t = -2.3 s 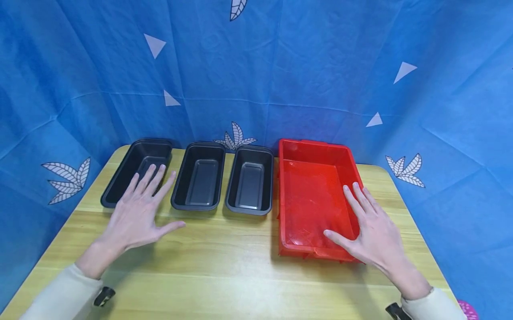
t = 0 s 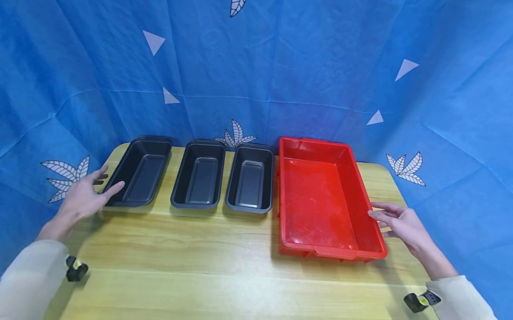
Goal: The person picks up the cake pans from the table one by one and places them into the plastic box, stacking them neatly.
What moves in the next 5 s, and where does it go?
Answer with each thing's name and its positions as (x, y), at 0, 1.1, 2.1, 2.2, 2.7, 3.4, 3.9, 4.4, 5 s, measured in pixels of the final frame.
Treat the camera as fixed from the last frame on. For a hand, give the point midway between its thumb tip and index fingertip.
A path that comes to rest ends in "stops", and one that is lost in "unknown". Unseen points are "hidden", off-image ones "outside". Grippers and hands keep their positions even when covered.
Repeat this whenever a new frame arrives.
black rectangular cake pan: (139, 172) (139, 171) (141, 172) (140, 172) (143, 173) (141, 167) (147, 162) (167, 162) (194, 162)
left hand: (119, 171) (122, 170) (122, 173) (122, 173) (124, 175) (125, 170) (131, 166) (149, 164) (176, 164)

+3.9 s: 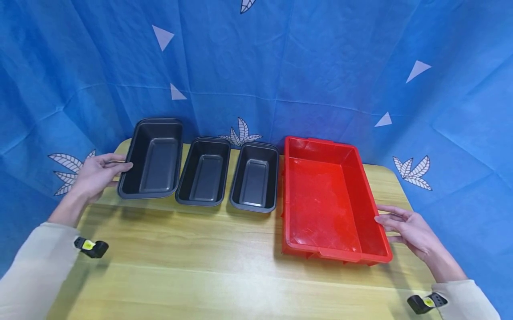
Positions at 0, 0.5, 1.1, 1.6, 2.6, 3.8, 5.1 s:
black rectangular cake pan: (153, 158) (173, 159) (200, 160) (223, 161) (272, 168) (311, 171) (334, 183)
left hand: (137, 161) (155, 160) (181, 161) (204, 163) (252, 169) (292, 172) (316, 181)

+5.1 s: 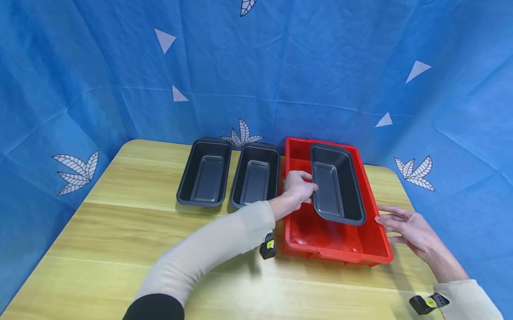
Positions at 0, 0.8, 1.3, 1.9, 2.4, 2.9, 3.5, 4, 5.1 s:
black rectangular cake pan: (335, 183) (340, 197) stops
left hand: (317, 182) (323, 194) (323, 193) (311, 181) (289, 173) (268, 167) (235, 157) (207, 153) (185, 165)

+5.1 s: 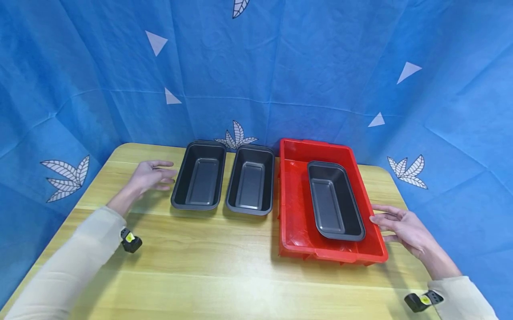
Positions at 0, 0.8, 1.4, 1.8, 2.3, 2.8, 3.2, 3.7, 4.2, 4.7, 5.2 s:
black rectangular cake pan: (200, 175) (200, 175) (200, 175) (198, 176) (196, 175) (199, 169) (208, 166) (220, 164) (235, 165) (254, 165) (272, 167)
left hand: (179, 168) (186, 171) (185, 172) (182, 174) (178, 173) (181, 169) (188, 167) (199, 166) (215, 166) (232, 167) (251, 168)

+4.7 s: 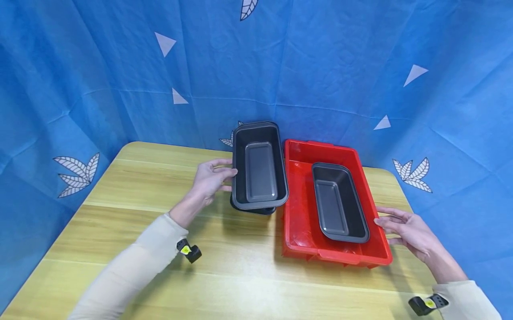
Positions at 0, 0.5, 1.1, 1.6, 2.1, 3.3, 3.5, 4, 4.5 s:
black rectangular cake pan: (259, 165) (277, 167) (297, 170) (314, 174) (330, 184) (340, 198) stops
left hand: (237, 167) (255, 168) (275, 170) (291, 173) (306, 181) (321, 191) stops

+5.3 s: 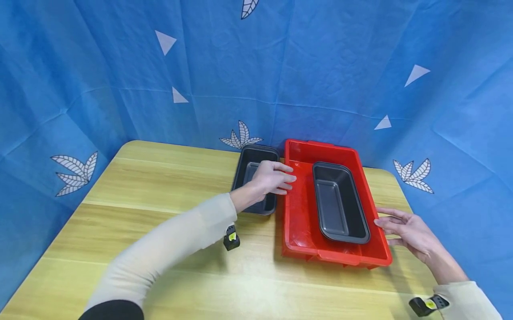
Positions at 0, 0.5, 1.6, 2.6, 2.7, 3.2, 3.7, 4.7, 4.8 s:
black rectangular cake pan: (256, 180) (256, 180) (256, 180) (256, 180) (256, 180) (254, 179) (246, 175) (259, 168) (261, 167)
left hand: (295, 173) (272, 163) (234, 165) (241, 178) (241, 178) (239, 178) (230, 176) (241, 172) (243, 172)

